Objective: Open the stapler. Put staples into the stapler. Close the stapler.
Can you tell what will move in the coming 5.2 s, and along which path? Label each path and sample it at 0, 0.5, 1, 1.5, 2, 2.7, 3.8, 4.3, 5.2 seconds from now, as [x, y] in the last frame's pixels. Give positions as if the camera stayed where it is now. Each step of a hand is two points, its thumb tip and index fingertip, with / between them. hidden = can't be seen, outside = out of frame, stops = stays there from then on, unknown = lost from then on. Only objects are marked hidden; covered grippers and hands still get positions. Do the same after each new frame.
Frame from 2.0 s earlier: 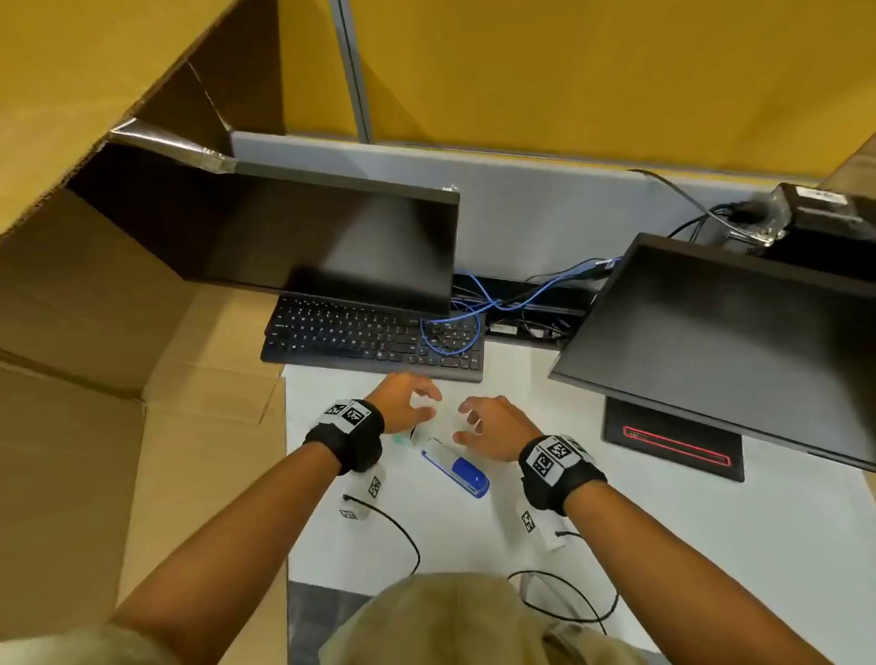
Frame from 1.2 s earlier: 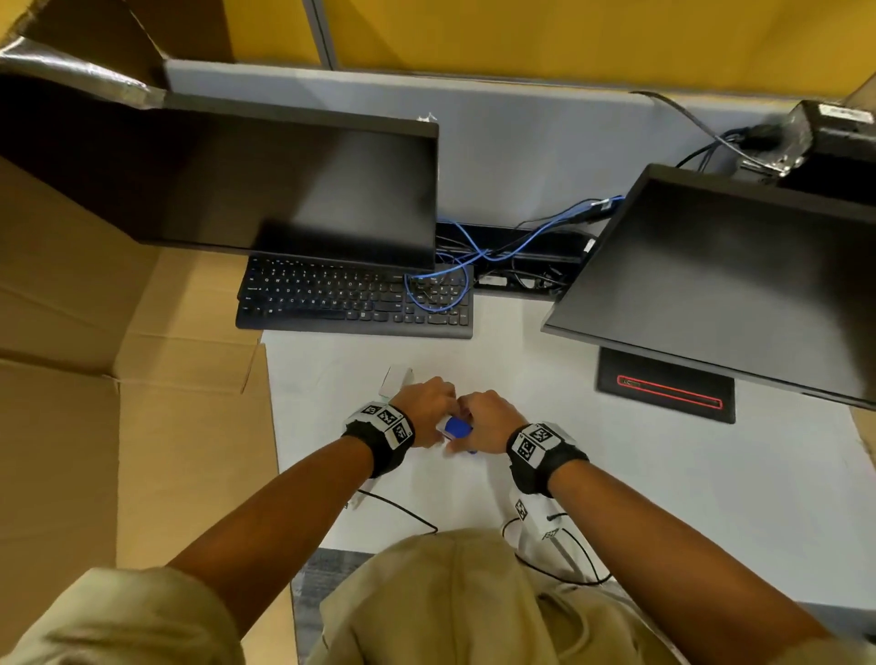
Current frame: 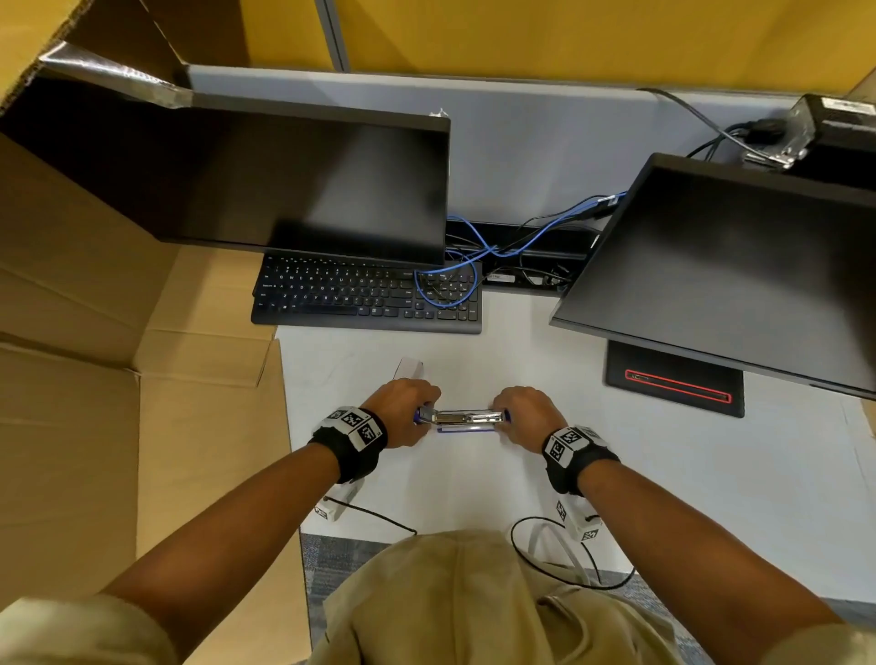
blue and grey stapler: [463, 420] [451, 419] [411, 427] [411, 427] [411, 427] [411, 427] [411, 427] [411, 427] [457, 426]
strip of metal staples: hidden hidden hidden hidden hidden hidden [478, 378] [469, 393] [468, 416]
left hand: [427, 422]/[424, 413] [402, 430]/[399, 422] [419, 385]/[403, 374] [402, 377]/[409, 357] [386, 372]/[395, 364] [390, 372]/[392, 356] [422, 385]/[418, 385] [448, 393]/[446, 406] [449, 420]/[450, 421]
right hand: [496, 422]/[496, 419] [501, 421]/[504, 420] [465, 413]/[467, 372] [414, 392]/[414, 362] [417, 369]/[415, 366] [422, 369]/[415, 372] [485, 385]/[477, 379] [464, 404]/[462, 394] [492, 416]/[486, 415]

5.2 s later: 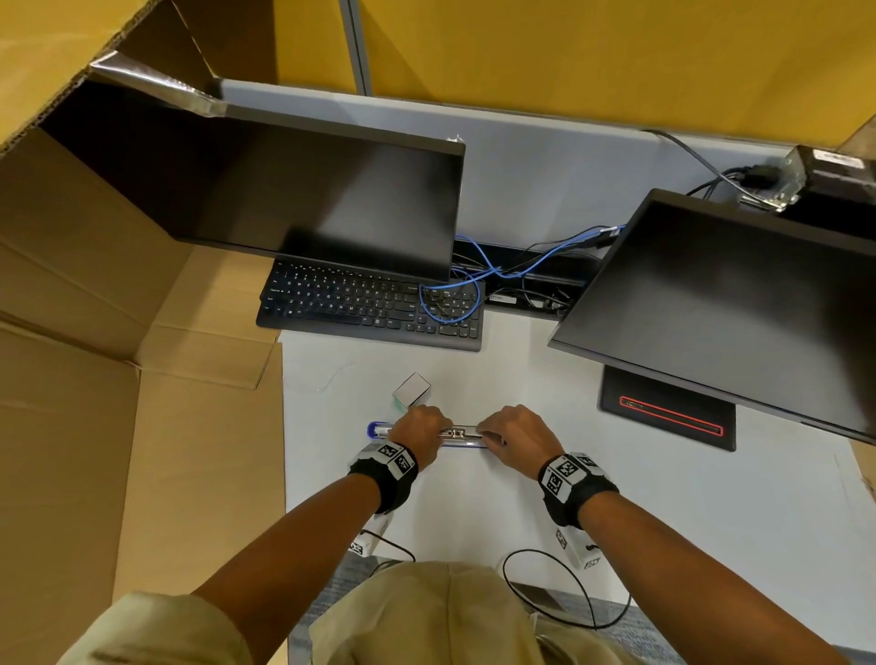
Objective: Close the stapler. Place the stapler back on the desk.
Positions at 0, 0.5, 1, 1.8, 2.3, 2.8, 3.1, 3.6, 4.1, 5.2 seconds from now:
blue and grey stapler: [452, 436] [452, 436] [452, 436] [469, 433] [489, 437] [468, 431] [455, 425] [425, 416] [406, 408] [407, 408]
small white and teal staple box: [411, 392] [411, 392] [411, 392] [411, 392] [411, 392] [413, 391] [415, 391] [410, 388] [407, 375] [407, 374]
left hand: [443, 434]/[444, 435] [441, 435]/[445, 433] [407, 445]/[420, 425] [432, 435]/[447, 412] [467, 440]/[479, 427] [448, 413]/[452, 383] [408, 394]/[403, 381] [400, 391]/[401, 385] [390, 377]/[398, 373] [394, 376]/[398, 373]
right hand: [486, 432]/[480, 431] [496, 456]/[478, 448] [503, 449]/[482, 434] [503, 439]/[484, 429] [485, 445]/[491, 411] [490, 426]/[480, 411] [482, 416]/[471, 406] [441, 419]/[440, 406] [420, 412]/[419, 396] [420, 415]/[422, 398]

